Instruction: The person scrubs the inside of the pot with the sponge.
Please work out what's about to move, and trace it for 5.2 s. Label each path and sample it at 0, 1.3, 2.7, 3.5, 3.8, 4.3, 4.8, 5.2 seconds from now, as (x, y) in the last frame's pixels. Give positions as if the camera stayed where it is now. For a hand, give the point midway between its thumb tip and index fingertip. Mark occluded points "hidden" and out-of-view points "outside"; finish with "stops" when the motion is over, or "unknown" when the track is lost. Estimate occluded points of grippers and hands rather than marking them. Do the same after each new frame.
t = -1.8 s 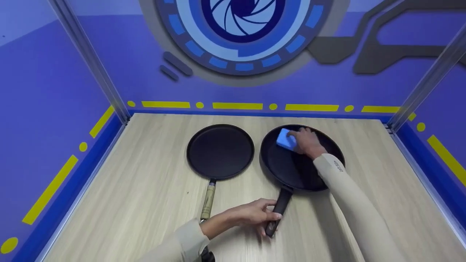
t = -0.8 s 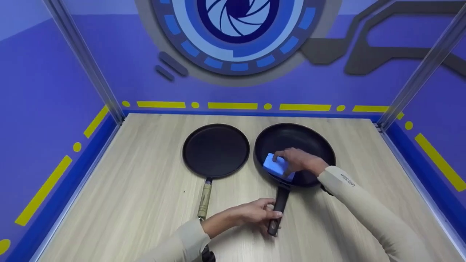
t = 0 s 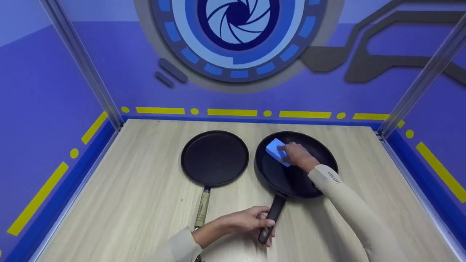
blue sponge: (279, 152) (281, 154) (280, 156) (279, 171) (280, 177) (290, 151) (286, 168) (286, 177)
right hand: (281, 157) (285, 158) (284, 162) (283, 175) (284, 181) (295, 157) (292, 173) (294, 183)

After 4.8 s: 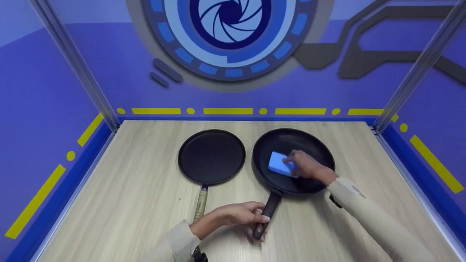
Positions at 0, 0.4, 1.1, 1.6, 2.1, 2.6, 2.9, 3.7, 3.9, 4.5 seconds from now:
blue sponge: (282, 164) (283, 173) (296, 159) (286, 177) (300, 150) (294, 174) (300, 165) (295, 175) (279, 174) (288, 148)
right hand: (288, 170) (291, 179) (301, 166) (294, 183) (304, 157) (300, 182) (306, 171) (296, 177) (286, 181) (293, 157)

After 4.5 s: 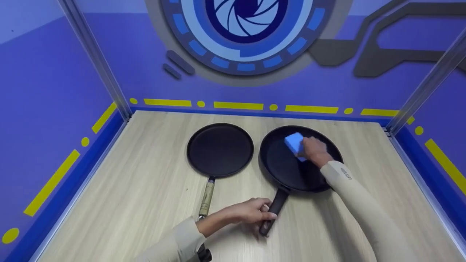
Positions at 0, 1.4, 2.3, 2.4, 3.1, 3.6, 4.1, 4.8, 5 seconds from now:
blue sponge: (297, 146) (301, 147) (282, 162) (282, 161) (303, 150) (297, 172) (282, 152) (307, 168) (289, 172)
right hand: (302, 154) (306, 154) (289, 168) (289, 166) (307, 156) (303, 179) (287, 157) (310, 175) (296, 178)

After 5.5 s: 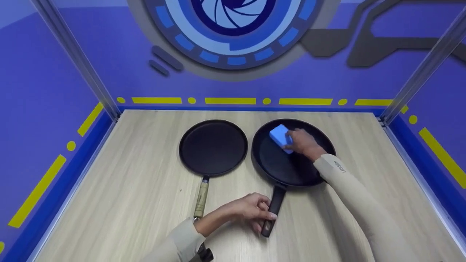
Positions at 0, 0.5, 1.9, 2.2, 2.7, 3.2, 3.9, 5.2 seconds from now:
blue sponge: (282, 138) (296, 156) (337, 146) (324, 170) (293, 177) (268, 149) (290, 129) (280, 159)
right hand: (288, 147) (301, 164) (324, 149) (332, 171) (294, 180) (270, 154) (294, 134) (284, 166)

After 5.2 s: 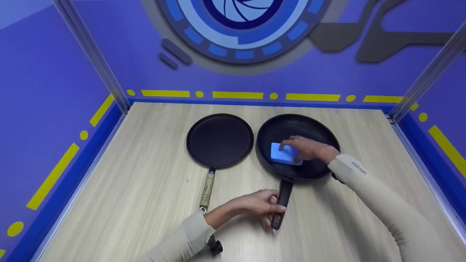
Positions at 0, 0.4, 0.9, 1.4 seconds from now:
blue sponge: (285, 154) (299, 148) (326, 130) hidden
right hand: (289, 160) (302, 153) (329, 136) unknown

